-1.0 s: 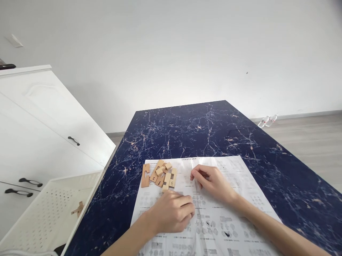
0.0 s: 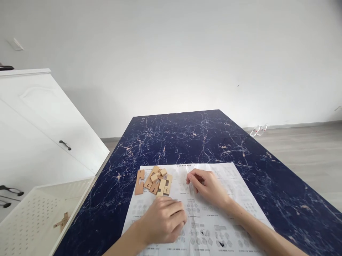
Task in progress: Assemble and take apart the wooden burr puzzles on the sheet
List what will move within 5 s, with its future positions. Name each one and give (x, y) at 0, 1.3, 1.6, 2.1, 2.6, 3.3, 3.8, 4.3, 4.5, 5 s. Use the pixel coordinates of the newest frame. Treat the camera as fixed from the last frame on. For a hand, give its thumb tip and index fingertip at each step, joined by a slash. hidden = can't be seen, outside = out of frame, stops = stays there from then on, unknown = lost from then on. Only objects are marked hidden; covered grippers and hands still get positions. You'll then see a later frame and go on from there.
dark notched wooden slat marked 1: (139, 182) hidden hidden hidden hidden hidden hidden hidden hidden (195, 185)
dark slotted wooden slat marked 2: (151, 179) (154, 176) (153, 175) (151, 172) (148, 174) (133, 235) hidden hidden hidden (196, 192)
dark notched wooden slat marked 3: (156, 186) (158, 187) (158, 187) (156, 182) (155, 181) (142, 235) (165, 238) (193, 241) (199, 228) (198, 199)
left hand: (179, 213)/(180, 226) (164, 173)/(165, 170) (163, 173)/(162, 170) (160, 170)/(159, 167) (158, 175)/(150, 162) (140, 232)/(146, 203) unknown
right hand: (188, 175)/(190, 186) (191, 170)/(192, 181) (191, 170)/(192, 181) (191, 170)/(192, 180) (191, 171)/(191, 182) (190, 173)/(191, 184) (190, 172)/(191, 183) (191, 171)/(192, 180) (192, 172)/(193, 180) (203, 166)/(203, 175)

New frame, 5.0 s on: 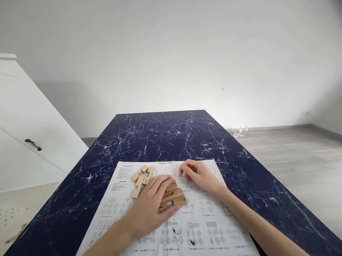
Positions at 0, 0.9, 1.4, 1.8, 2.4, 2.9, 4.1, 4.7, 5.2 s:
dark notched wooden slat marked 1: (170, 186) (163, 183) (163, 182) (158, 172) (162, 183) (160, 186) hidden hidden hidden
dark slotted wooden slat marked 2: (172, 193) (169, 192) (169, 195) (170, 183) (177, 163) (177, 161) (171, 169) (171, 174) (168, 179)
dark notched wooden slat marked 3: (173, 201) (172, 208) (172, 208) (172, 208) (172, 208) (169, 190) (165, 183) (164, 186) (164, 187)
left hand: (177, 205)/(175, 181) (160, 186)/(160, 184) (159, 182)/(157, 191) (151, 172)/(153, 186) (162, 189)/(157, 188) (166, 194)/(164, 206) (163, 186)/(171, 192) (164, 187)/(169, 197) (164, 187)/(168, 200)
right hand: (180, 166)/(180, 175) (173, 194)/(174, 188) (174, 199)/(176, 191) (175, 180)/(181, 186) (182, 161)/(188, 172) (182, 161)/(186, 171) (180, 179)/(169, 167) (179, 184)/(167, 169) (179, 189)/(165, 172)

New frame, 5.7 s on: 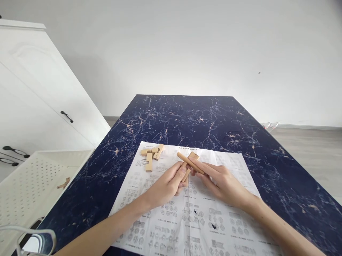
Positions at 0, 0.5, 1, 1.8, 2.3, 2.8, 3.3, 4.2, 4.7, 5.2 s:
dark notched wooden slat marked 1: hidden (188, 167) (193, 164) (195, 168) (197, 169) (194, 179) (198, 190) (200, 185) (200, 186) (198, 186)
dark slotted wooden slat marked 2: (184, 156) (176, 152) (176, 152) (182, 157) (186, 162) (184, 165) (186, 173) (190, 177) (199, 183) (200, 184)
dark notched wooden slat marked 3: (190, 163) (177, 154) (178, 154) (183, 156) (186, 158) (186, 163) (186, 178) (187, 188) (190, 186) (191, 186)
left hand: (190, 167)/(189, 179) (176, 156)/(182, 165) (176, 156)/(180, 167) (181, 164)/(183, 171) (183, 166)/(185, 174) (183, 168)/(179, 184) (188, 174)/(173, 190) (190, 180)/(175, 194) (192, 182)/(176, 193) (193, 183)/(177, 192)

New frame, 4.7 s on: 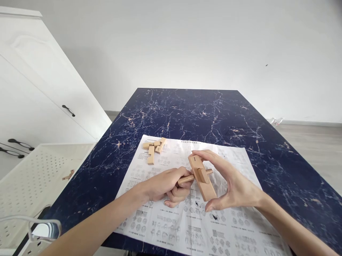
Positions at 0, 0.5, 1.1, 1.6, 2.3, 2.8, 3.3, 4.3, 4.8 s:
dark notched wooden slat marked 1: (202, 178) (199, 178) (201, 165) (202, 167) (228, 139) (232, 138) (230, 139) (228, 141) (228, 141)
dark slotted wooden slat marked 2: (201, 175) (202, 177) (206, 160) (208, 162) (231, 135) (233, 133) (228, 135) (223, 139) (223, 139)
dark notched wooden slat marked 3: (191, 178) (192, 178) (195, 161) (196, 162) (225, 138) (230, 138) (228, 140) (231, 143) (231, 143)
left hand: (193, 174)/(177, 184) (194, 175)/(178, 184) (188, 154)/(186, 176) (194, 161)/(187, 180) (199, 165)/(184, 180) (201, 173)/(180, 181) (202, 177)/(184, 182) (177, 156)/(174, 149) (168, 148)/(160, 140)
right hand: (202, 213)/(193, 154) (196, 205)/(190, 153) (194, 184)/(194, 146) (193, 186)/(197, 147) (215, 143)/(229, 131) (220, 143)/(237, 129) (219, 145)/(236, 129) (204, 161)/(207, 169) (204, 161)/(208, 169)

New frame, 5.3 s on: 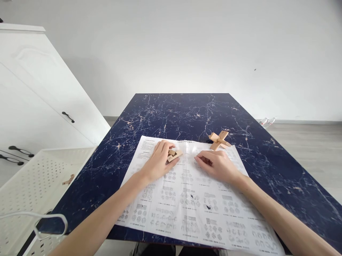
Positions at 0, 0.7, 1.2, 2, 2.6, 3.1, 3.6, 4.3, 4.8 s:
pale notched wooden block marked 1: hidden (178, 160) (172, 162) (175, 163) (174, 168) (173, 167) (177, 161) (180, 162) (173, 160)
pale notched wooden block marked 2: (172, 152) (182, 160) (185, 163) (185, 163) (185, 163) (185, 163) (185, 163) (185, 163) (178, 159)
pale notched wooden block marked 3: (175, 156) (186, 165) (191, 148) (192, 149) (190, 160) (191, 155) (192, 150) (195, 147) (196, 146)
left hand: (179, 159)/(176, 150) (193, 181)/(188, 155) (179, 170)/(175, 149) (179, 168)/(181, 155) (178, 173)/(181, 159) (175, 171)/(181, 158) (173, 162)/(179, 154) (184, 170)/(189, 157) (177, 164)/(183, 156)
right hand: (197, 158)/(201, 167) (190, 166)/(190, 164) (196, 149)/(197, 156) (199, 144)/(200, 154) (195, 152)/(192, 159) (197, 148)/(195, 156) (199, 143)/(200, 154) (201, 140)/(201, 152) (202, 139)/(201, 150)

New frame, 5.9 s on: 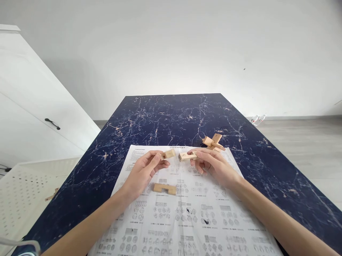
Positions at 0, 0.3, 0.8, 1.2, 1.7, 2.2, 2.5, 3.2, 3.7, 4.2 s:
pale notched wooden block marked 1: (167, 155) (172, 158) (176, 169) (177, 170) (178, 174) (180, 176) (178, 171) (166, 157) (163, 155) (169, 162)
pale notched wooden block marked 2: (165, 188) (165, 188) (165, 188) (165, 188) (165, 188) (165, 188) (165, 188) (166, 192) (180, 166) (186, 162)
pale notched wooden block marked 3: (188, 156) (184, 169) (180, 163) (178, 168) (179, 168) (180, 171) (176, 166) (165, 156) (162, 153) (168, 156)
left hand: (161, 153)/(165, 157) (168, 158)/(170, 161) (182, 179)/(180, 153) (183, 183)/(179, 157) (186, 190)/(180, 162) (186, 192)/(181, 166) (185, 187)/(177, 163) (175, 163)/(167, 153) (172, 162)/(163, 149) (178, 172)/(167, 152)
right hand: (195, 152)/(187, 157) (189, 171)/(182, 165) (187, 168)/(184, 161) (183, 172)/(185, 169) (184, 170)/(191, 172) (184, 171)/(193, 176) (186, 164)/(193, 172) (176, 200)/(171, 191) (184, 164)/(188, 165) (188, 159)/(182, 158)

